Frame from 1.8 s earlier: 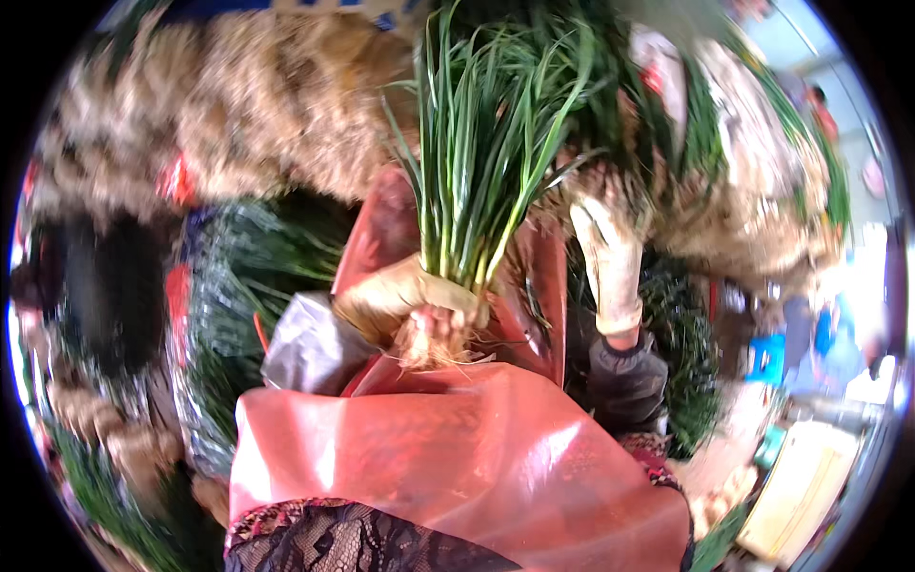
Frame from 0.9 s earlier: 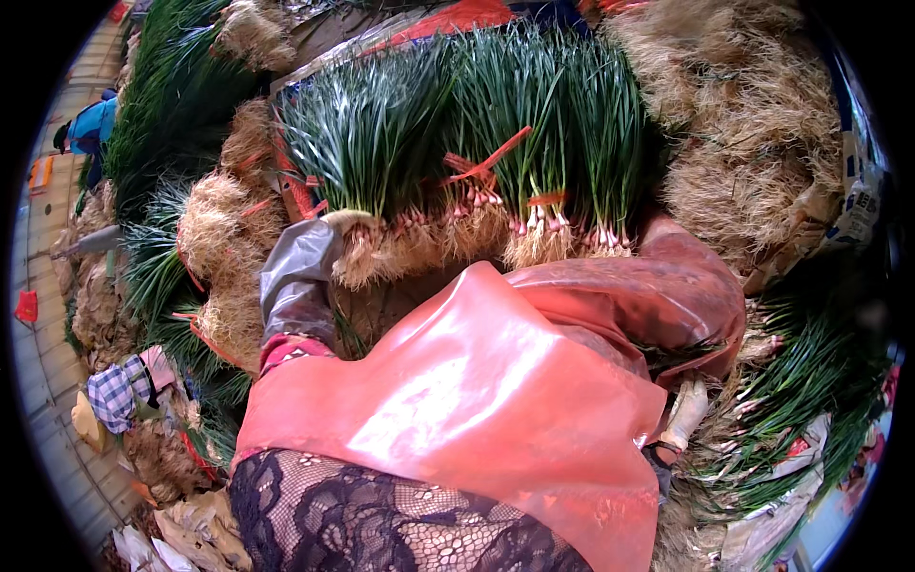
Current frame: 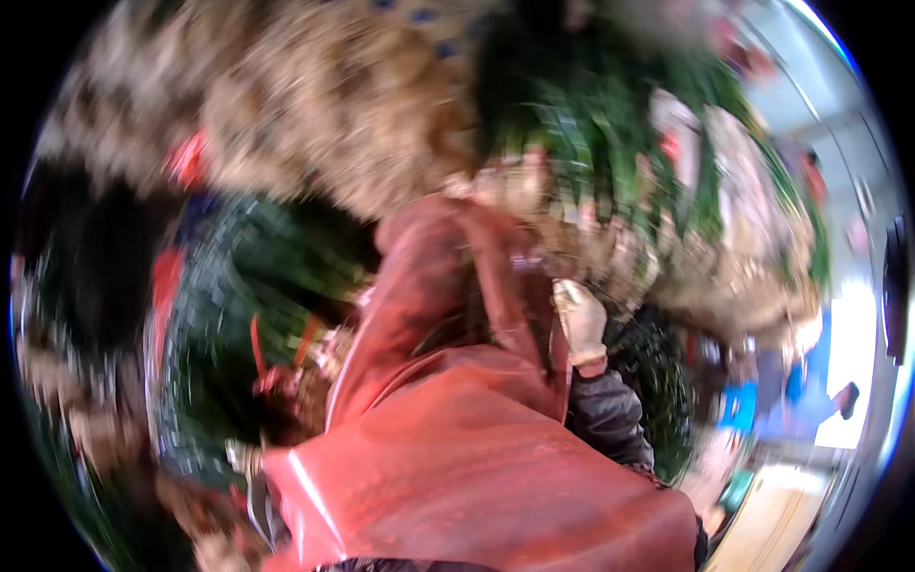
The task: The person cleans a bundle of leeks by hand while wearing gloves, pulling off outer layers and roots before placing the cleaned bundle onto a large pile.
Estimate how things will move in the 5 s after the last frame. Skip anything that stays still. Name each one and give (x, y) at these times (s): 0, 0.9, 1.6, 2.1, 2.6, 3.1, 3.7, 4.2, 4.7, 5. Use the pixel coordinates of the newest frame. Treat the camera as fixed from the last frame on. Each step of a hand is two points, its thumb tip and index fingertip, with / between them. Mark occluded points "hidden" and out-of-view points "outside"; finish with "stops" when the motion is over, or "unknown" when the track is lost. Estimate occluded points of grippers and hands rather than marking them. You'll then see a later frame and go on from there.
small bunch of leeks: hidden hidden (560, 199) (560, 208) (585, 199) (552, 212) (546, 218) (547, 225) (557, 232) (568, 218)
left hand: (262, 437)/(238, 429) (551, 205)/(556, 188) (548, 237)/(554, 246) (551, 255)/(556, 276) (578, 254)/(580, 272) (562, 253)/(565, 264) (553, 264)/(561, 277) (544, 261)/(555, 278) (549, 284)/(539, 297) (549, 266)/(540, 271)
right hand: (562, 293)/(566, 288) (661, 180)/(663, 189) (698, 256)/(682, 241) (575, 243)/(567, 220) (596, 227)/(576, 227) (579, 242)/(565, 246) (578, 247)/(558, 247) (553, 239)/(557, 248) (565, 247)/(563, 257) (553, 233)/(559, 243)

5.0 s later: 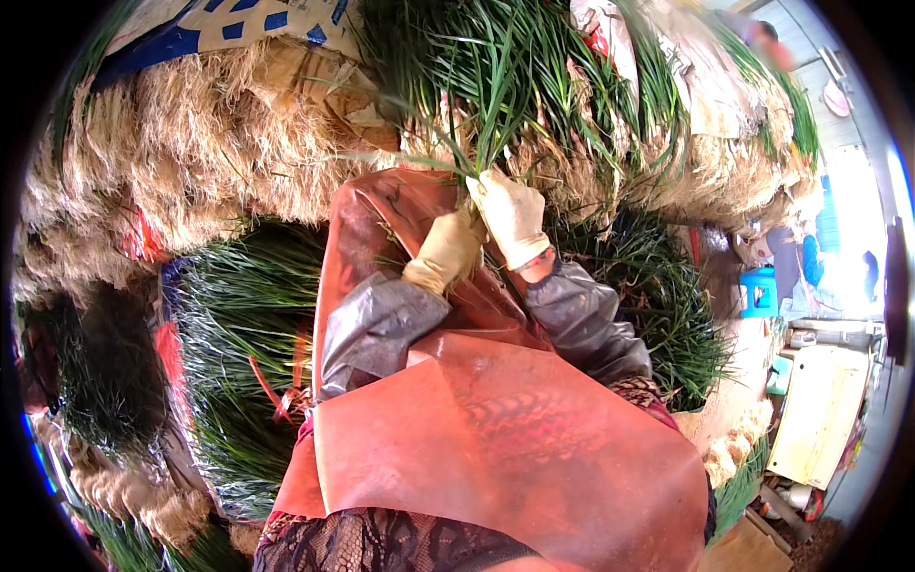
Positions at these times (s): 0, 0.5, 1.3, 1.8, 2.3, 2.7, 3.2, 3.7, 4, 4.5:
small bunch of leeks: (483, 160) (435, 145) (443, 169) (444, 154) (451, 175) (417, 161) (463, 160) (460, 180) (438, 163) (417, 140)
left hand: (484, 216)/(479, 225) (465, 186)/(472, 209) (486, 199)/(504, 216) (483, 181)/(497, 185) (480, 214)/(504, 223) (467, 191)/(485, 192) (499, 199)/(500, 202) (488, 227)/(499, 225) (467, 185)/(495, 201) (462, 162)/(477, 166)
right hand: (472, 183)/(483, 189) (557, 253)/(564, 239) (515, 186)/(510, 181) (571, 197)/(555, 183) (498, 195)/(477, 180) (558, 250)/(569, 230) (504, 190)/(490, 175) (546, 215)/(545, 213) (504, 173)/(519, 178) (527, 111)/(527, 121)

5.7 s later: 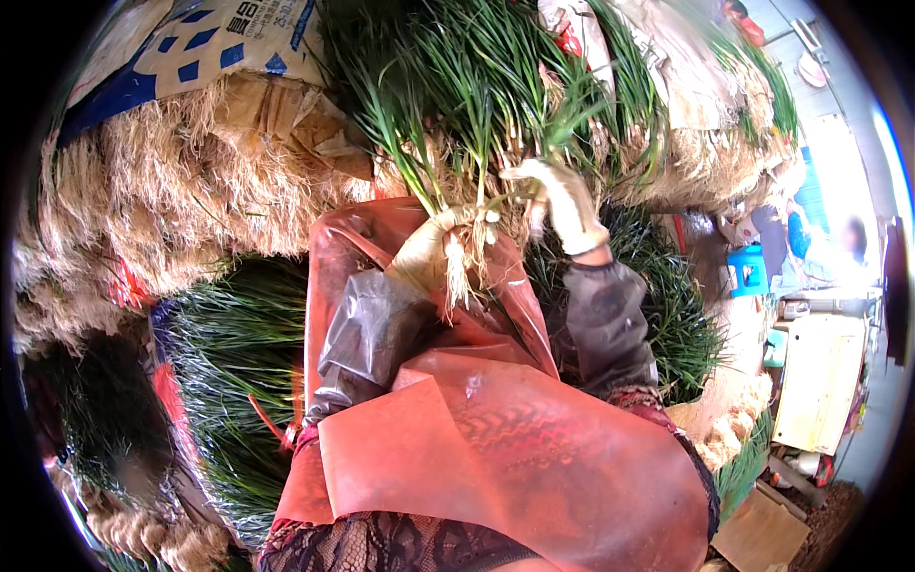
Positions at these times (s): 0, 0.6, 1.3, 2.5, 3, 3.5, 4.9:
small bunch of leeks: (426, 186) (438, 194) (437, 185) (454, 201) (451, 205) (418, 146) (432, 201)
left hand: (465, 209)/(490, 211) (472, 233)/(484, 235) (475, 238)/(477, 255) (484, 237)/(501, 241) (479, 244)/(489, 246) (463, 188)/(481, 200) (471, 231)/(486, 232)
right hand: (535, 163)/(522, 170) (553, 243)/(559, 246) (534, 210)/(549, 210) (493, 175)/(480, 176) (540, 198)/(521, 196) (582, 120)/(599, 127) (548, 175)/(541, 163)

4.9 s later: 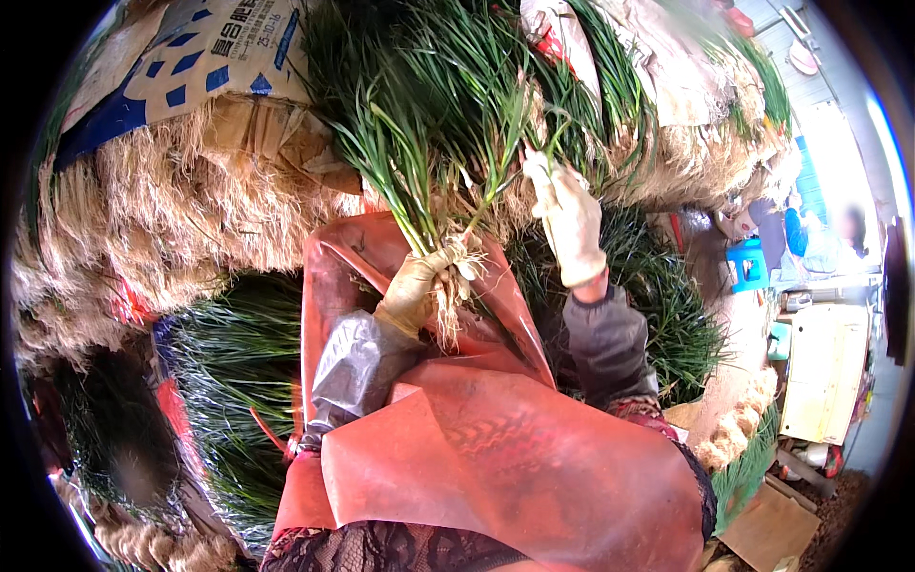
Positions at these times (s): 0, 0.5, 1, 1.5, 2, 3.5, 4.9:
small bunch of leeks: (415, 214) (416, 216) (413, 220) (381, 191) (419, 201) (387, 238) (384, 256)
left hand: (455, 243)/(471, 242) (452, 258)/(470, 259) (460, 251)/(474, 262) (436, 222)/(456, 216) (462, 229)/(471, 225) (428, 278)/(439, 271) (419, 305)/(435, 291)
right hand: (529, 182)/(522, 170) (541, 188)/(543, 168) (498, 210)/(505, 213) (527, 86)/(535, 96) (502, 220)/(492, 208) (468, 209)/(468, 207) (405, 208)/(389, 215)

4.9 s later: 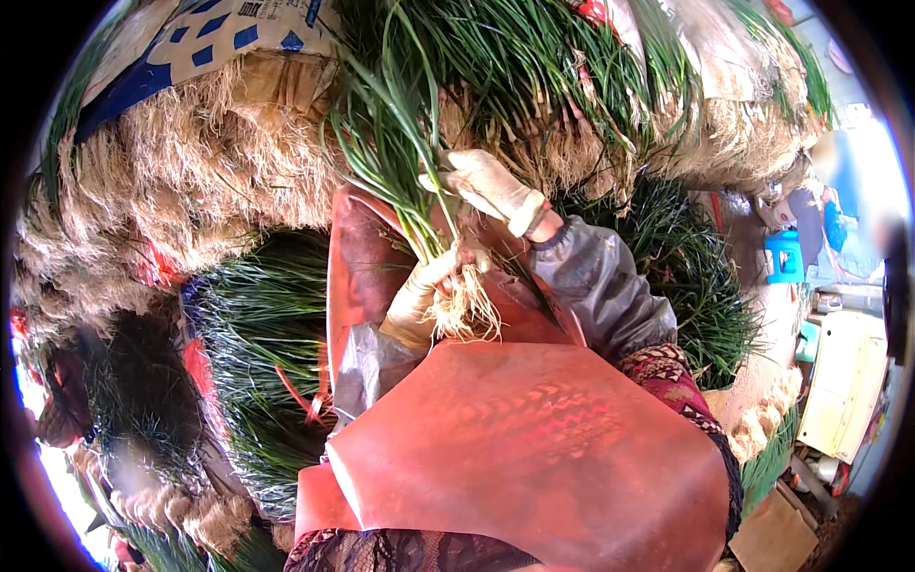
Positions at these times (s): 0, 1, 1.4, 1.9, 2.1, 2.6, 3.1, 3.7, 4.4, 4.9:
small bunch of leeks: (417, 207) (437, 143) (453, 157) (436, 164) (439, 165) (430, 139) (437, 108) (441, 137) (486, 157) (496, 182)
red and white sack: (606, 17) (606, 17) (606, 17) (606, 17) (606, 17) (606, 17) (584, 6) (676, 91) stops
left hand: (453, 257)/(470, 245) (475, 192)/(493, 187) (491, 189)/(498, 186) (477, 201)/(496, 195) (474, 199)/(491, 205) (480, 175)/(499, 171) (480, 150)/(487, 164) (477, 179)/(492, 177) (530, 185)/(551, 186) (538, 228)/(547, 233)
right hand: (440, 159)/(423, 167) (573, 77)/(583, 84) (513, 202)/(513, 192) (577, 241)/(587, 231) (502, 174)/(498, 125) (561, 210)/(564, 210) (592, 109)/(600, 94) (665, 91)/(651, 78) (681, 120)/(651, 96) (686, 208)/(688, 209)

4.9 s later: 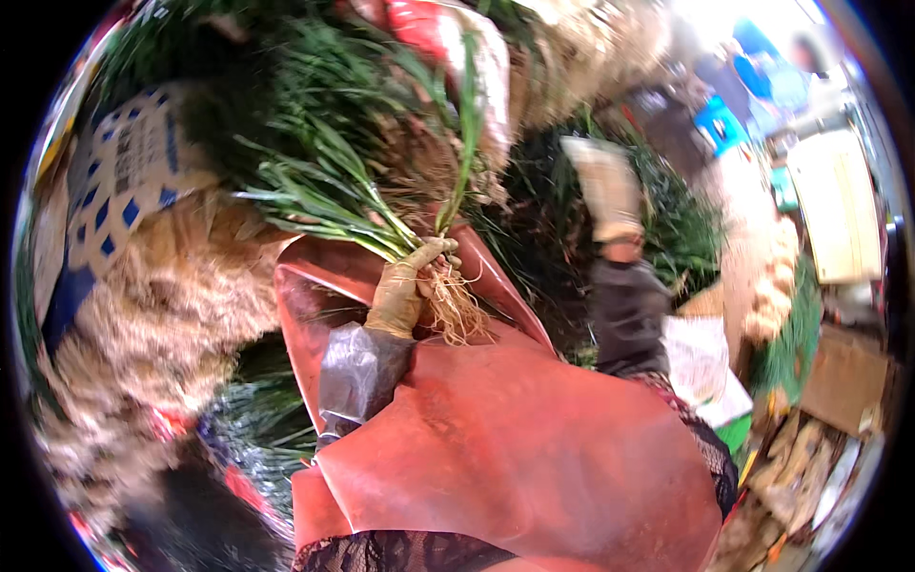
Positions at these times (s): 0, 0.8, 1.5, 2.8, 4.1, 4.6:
small bunch of leeks: (380, 226) (363, 239) (365, 257) (193, 134) (311, 234) (338, 230)
left hand: (436, 246)/(449, 244) (413, 255)/(432, 250) (412, 280)/(419, 289) (209, 109)/(225, 91) (355, 252)/(365, 237) (387, 241)/(398, 227)
right hand: (573, 146)/(580, 143) (550, 190)/(554, 184) (444, 251)/(433, 248) (487, 116)/(480, 121) (477, 160)/(482, 143) (415, 218)/(407, 205)

